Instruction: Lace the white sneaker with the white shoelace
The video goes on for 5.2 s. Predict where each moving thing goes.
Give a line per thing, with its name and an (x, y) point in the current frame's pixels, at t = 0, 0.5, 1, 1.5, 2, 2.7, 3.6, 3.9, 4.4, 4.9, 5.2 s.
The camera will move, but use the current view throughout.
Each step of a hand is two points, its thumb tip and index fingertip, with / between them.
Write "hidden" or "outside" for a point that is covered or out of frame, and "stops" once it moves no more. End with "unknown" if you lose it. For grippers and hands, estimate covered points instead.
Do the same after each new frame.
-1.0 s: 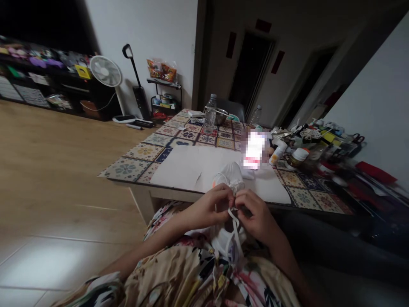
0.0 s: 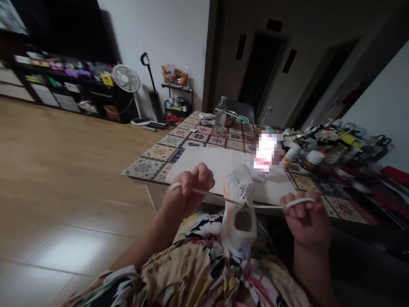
white shoelace: (246, 203) (250, 217) (256, 218) (254, 217) (253, 197) (243, 203) (247, 202) stops
left hand: (190, 191)/(189, 200) (256, 223)/(250, 220) (257, 226)/(252, 224) (259, 217)/(253, 218) (232, 179)/(227, 185) (228, 199)/(226, 204) (247, 205)/(242, 207) (253, 211)/(248, 198) (256, 210)/(244, 207) (251, 204)/(247, 202) (252, 204)/(246, 203)
right hand: (313, 204)/(304, 213) (252, 225)/(249, 224) (261, 218)/(261, 213) (255, 221)/(253, 222) (295, 208)/(290, 213) (253, 206)/(252, 210) (255, 203)/(252, 204) (250, 206)/(249, 207) (254, 201)/(254, 199) (249, 206)/(248, 208) (248, 206)/(246, 204)

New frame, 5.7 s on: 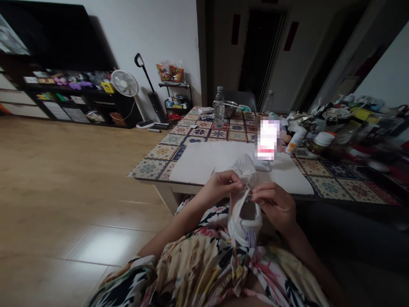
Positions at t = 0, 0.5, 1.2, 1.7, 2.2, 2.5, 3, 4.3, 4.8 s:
white shoelace: (247, 191) (247, 191) (247, 192) (249, 197) (250, 197) (257, 205) (252, 201) (250, 193) (251, 193)
left hand: (247, 187)/(241, 190) (251, 190)/(248, 191) (248, 178)/(240, 181) (246, 207)/(246, 196) (248, 209)/(248, 197) (246, 204)/(248, 196) (245, 204)/(245, 203) (164, 216)/(181, 216) (175, 208)/(189, 210)
right hand: (254, 198)/(252, 202) (255, 199)/(247, 200) (252, 212)/(251, 217) (253, 203)/(253, 204) (256, 201)/(254, 206) (300, 276)/(300, 271) (257, 204)/(253, 204) (267, 205)/(264, 208) (319, 220)/(313, 229)

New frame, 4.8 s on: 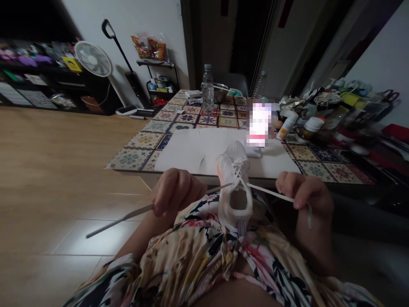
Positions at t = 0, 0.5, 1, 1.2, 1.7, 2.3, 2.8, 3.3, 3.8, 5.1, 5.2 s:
white shoelace: (240, 182) (240, 181) (247, 195) (247, 195) (247, 192) (244, 176) (238, 180) (237, 181) (241, 178) stops
left hand: (156, 202)/(174, 202) (157, 210)/(171, 211) (246, 198)/(248, 192) (245, 197)/(245, 199) (243, 196)/(247, 199) (225, 167)/(219, 171) (204, 155)/(202, 158) (221, 186)/(217, 190) (238, 177)/(235, 180) (240, 179)/(237, 177) (240, 180)/(238, 177)
right hand: (306, 205)/(300, 212) (331, 176)/(320, 188) (243, 201)/(240, 207) (245, 200)/(247, 209) (249, 197)/(243, 199) (279, 183)/(275, 188) (292, 168)/(287, 183) (255, 190)/(256, 193) (254, 179)/(251, 180) (243, 181)/(237, 175) (243, 180)/(238, 179)

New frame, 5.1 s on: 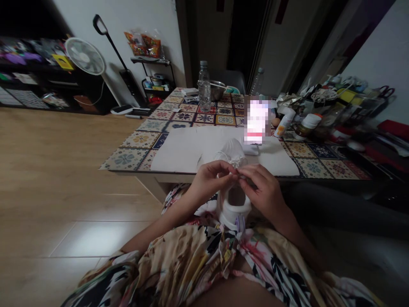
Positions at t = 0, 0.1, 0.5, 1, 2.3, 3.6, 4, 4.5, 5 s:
white shoelace: (238, 174) (239, 175) (238, 175) (237, 178) (235, 178) (241, 174) (246, 172) (247, 177) (245, 177)
left hand: (238, 177)/(234, 175) (237, 178)/(235, 176) (236, 177)/(235, 178) (238, 178)/(235, 177) (234, 188)/(235, 180) (196, 191)/(191, 200) (232, 197)/(238, 183) (243, 185)/(242, 186) (235, 182)/(242, 186)
right hand: (240, 179)/(234, 173) (240, 178)/(235, 177) (238, 176)/(240, 183) (239, 181)/(236, 177) (250, 214)/(253, 221) (298, 186)/(287, 196) (289, 167)/(282, 170) (250, 185)/(245, 188) (247, 187)/(245, 187)

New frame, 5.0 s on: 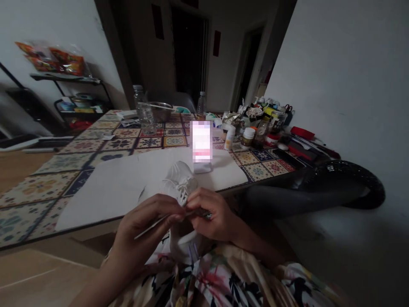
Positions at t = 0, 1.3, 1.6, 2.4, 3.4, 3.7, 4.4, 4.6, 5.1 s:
white shoelace: (186, 207) (185, 208) (183, 210) (182, 198) (182, 202) (185, 204) (181, 212) (179, 213) (180, 206)
left hand: (176, 217)/(183, 220) (165, 217)/(168, 221) (160, 226)/(159, 232) (184, 212)/(187, 214) (183, 208)/(181, 207) (183, 207)/(183, 209) (185, 206)/(180, 213) (182, 199)/(178, 206) (179, 208)/(178, 202)
right hand: (189, 217)/(186, 219) (201, 200)/(206, 206) (206, 216)/(209, 217) (187, 205)/(184, 204) (188, 208)/(182, 205) (186, 208)/(183, 210) (188, 216)/(177, 222) (183, 227)/(181, 233) (186, 216)/(186, 217)

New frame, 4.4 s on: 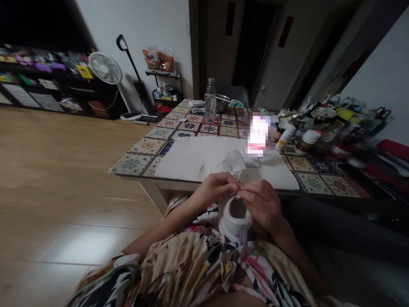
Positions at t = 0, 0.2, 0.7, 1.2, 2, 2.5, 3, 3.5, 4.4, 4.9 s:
white shoelace: (237, 191) (235, 191) (235, 186) (242, 204) (240, 208) (240, 191) (242, 201) (242, 198) stops
left hand: (241, 187)/(234, 192) (239, 181)/(232, 185) (234, 188)/(232, 182) (236, 202)/(237, 198) (240, 207)/(237, 209) (180, 189)/(181, 196) (242, 202)/(240, 203) (242, 206)/(247, 203) (243, 201)/(237, 199) (244, 201)/(237, 200)
right hand: (242, 197)/(235, 198) (239, 204)/(237, 208) (240, 196)/(240, 197) (252, 204)/(249, 207) (243, 211)/(243, 212) (315, 186)/(299, 195) (243, 208)/(241, 207) (247, 203)/(244, 201) (248, 207)/(239, 204) (247, 207)/(238, 209)

